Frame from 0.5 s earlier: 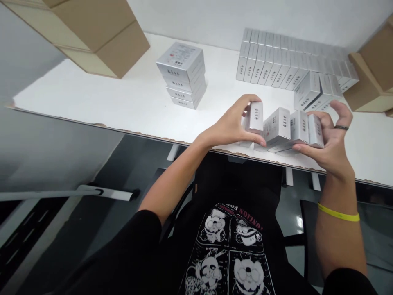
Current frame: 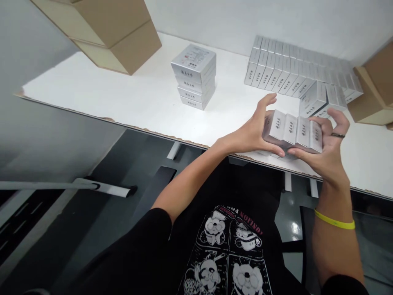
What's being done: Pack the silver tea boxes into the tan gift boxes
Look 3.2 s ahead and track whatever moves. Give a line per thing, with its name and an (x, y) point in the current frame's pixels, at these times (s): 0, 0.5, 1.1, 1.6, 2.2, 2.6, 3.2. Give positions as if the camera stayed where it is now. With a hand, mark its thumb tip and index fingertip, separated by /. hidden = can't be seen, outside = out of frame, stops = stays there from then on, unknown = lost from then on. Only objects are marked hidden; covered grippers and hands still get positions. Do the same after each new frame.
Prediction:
silver tea box: (275, 128) (268, 125) (275, 112) (287, 104) (293, 96) (288, 96) (287, 82)
silver tea box: (289, 132) (282, 129) (284, 120) (286, 112) (292, 105) (287, 106) (285, 93)
silver tea box: (303, 134) (295, 133) (294, 128) (284, 121) (290, 114) (287, 116) (282, 102)
silver tea box: (316, 137) (307, 138) (300, 136) (280, 134) (286, 125) (283, 130) (278, 114)
left hand: (281, 156)/(280, 95) (283, 154)/(261, 111) (292, 151)/(281, 113) (270, 153)/(286, 102) (280, 146)/(299, 89) (273, 148)/(290, 83) (269, 127)/(289, 78)
right hand: (285, 153)/(325, 111) (323, 158)/(315, 115) (302, 147)/(280, 105) (280, 152)/(289, 95) (282, 143)/(290, 86) (282, 150)/(288, 91) (273, 127)/(293, 74)

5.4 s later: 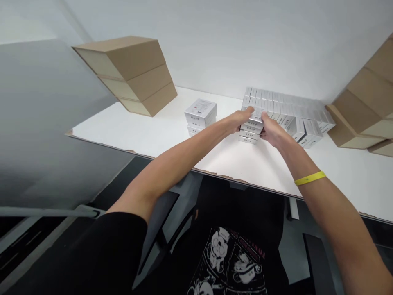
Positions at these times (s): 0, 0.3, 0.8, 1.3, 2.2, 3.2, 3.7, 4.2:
silver tea box: (255, 116) (255, 114) (256, 114) (246, 78) (206, 72) (189, 73) stops
silver tea box: (252, 125) (253, 124) (254, 127) (241, 95) (206, 88) (194, 89) stops
silver tea box: (250, 133) (251, 131) (251, 134) (239, 106) (206, 99) (197, 100) stops
silver tea box: (248, 139) (249, 138) (250, 139) (236, 113) (205, 108) (201, 108) stops
bunch of three silver tea boxes: (306, 132) (306, 132) (306, 132) (306, 132) (306, 132) (306, 132) (305, 127) (303, 73)
right hand: (263, 111)/(254, 119) (264, 111)/(255, 119) (266, 109)/(251, 115) (259, 66)/(236, 78) (212, 58)/(200, 78) (317, 130)/(317, 127) (307, 125)/(308, 126) (332, 79)/(303, 91)

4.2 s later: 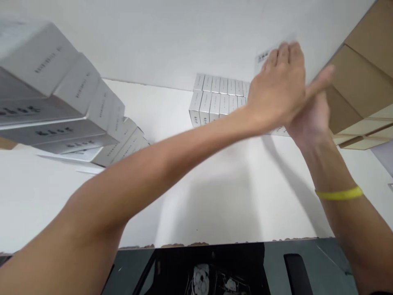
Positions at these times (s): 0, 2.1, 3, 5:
bunch of three silver tea boxes: (273, 59) (257, 84) (257, 84) (265, 85)
left hand: (320, 70)/(309, 60) (265, 79)/(245, 67) (262, 82)/(247, 65) (205, 220)/(196, 199)
right hand: (317, 72)/(275, 89) (271, 72)/(267, 88) (276, 72)/(264, 91) (289, 236)/(295, 210)

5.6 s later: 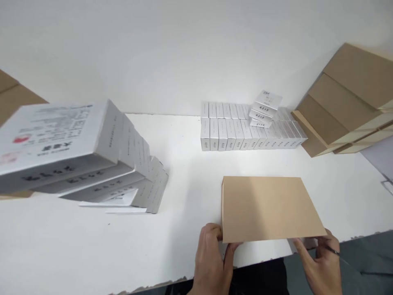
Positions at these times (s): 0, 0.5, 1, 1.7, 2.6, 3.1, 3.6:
silver tea box: (61, 139) (61, 139) (61, 139) (61, 139) (77, 132) hidden (261, 196)
tan gift box with hinged lid: (269, 210) (246, 196) (249, 191) (274, 204) (271, 180) stops
left hand: (229, 234)/(226, 236) (250, 270)/(244, 260) (223, 173)/(211, 156) (240, 237)/(238, 244) (125, 143)/outside unknown
right hand: (296, 234)/(308, 230) (280, 196)/(277, 185) (303, 250)/(303, 213) (294, 228)/(310, 224) unknown

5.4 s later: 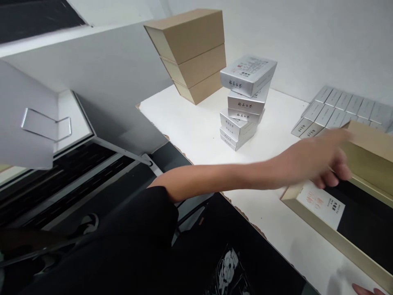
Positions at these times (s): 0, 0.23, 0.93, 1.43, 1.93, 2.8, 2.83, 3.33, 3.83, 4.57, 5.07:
silver tea box: (249, 74) (249, 74) (285, 36) (309, 146) (306, 153) (349, 216) (348, 216) (324, 206) stops
silver tea box: (247, 102) (247, 102) (247, 102) (247, 102) (247, 102) (247, 102) (247, 102) (247, 102) (266, 101) (337, 100) (373, 237)
left hand: (328, 123)/(317, 149) (297, 103)/(276, 58) (279, 95)/(267, 48) (299, 143)/(308, 116) (300, 162)/(322, 132) (318, 249)/(365, 226) (319, 245)/(363, 225) (365, 196)/(371, 180) unknown

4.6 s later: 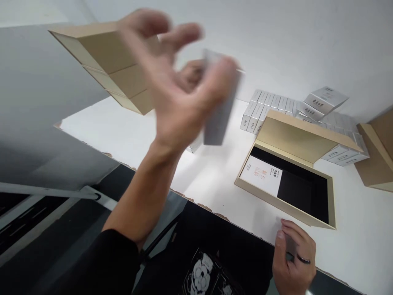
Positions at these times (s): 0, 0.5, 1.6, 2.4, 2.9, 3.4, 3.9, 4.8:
silver tea box: (220, 98) (300, 193) (297, 190) hidden hidden hidden hidden hidden
silver tea box: (189, 113) (189, 113) hidden (300, 183) (295, 188) (298, 190) (300, 196) (318, 220)
left hand: (231, 81)/(190, 36) (334, 220)/(352, 192) unknown
right hand: (280, 231)/(281, 229) (283, 237)/(281, 233) (280, 227)/(279, 227) (291, 207)/(294, 177) (284, 211)/(281, 178) (283, 216)/(279, 186) (287, 220)/(282, 193) (342, 264)/(318, 197)

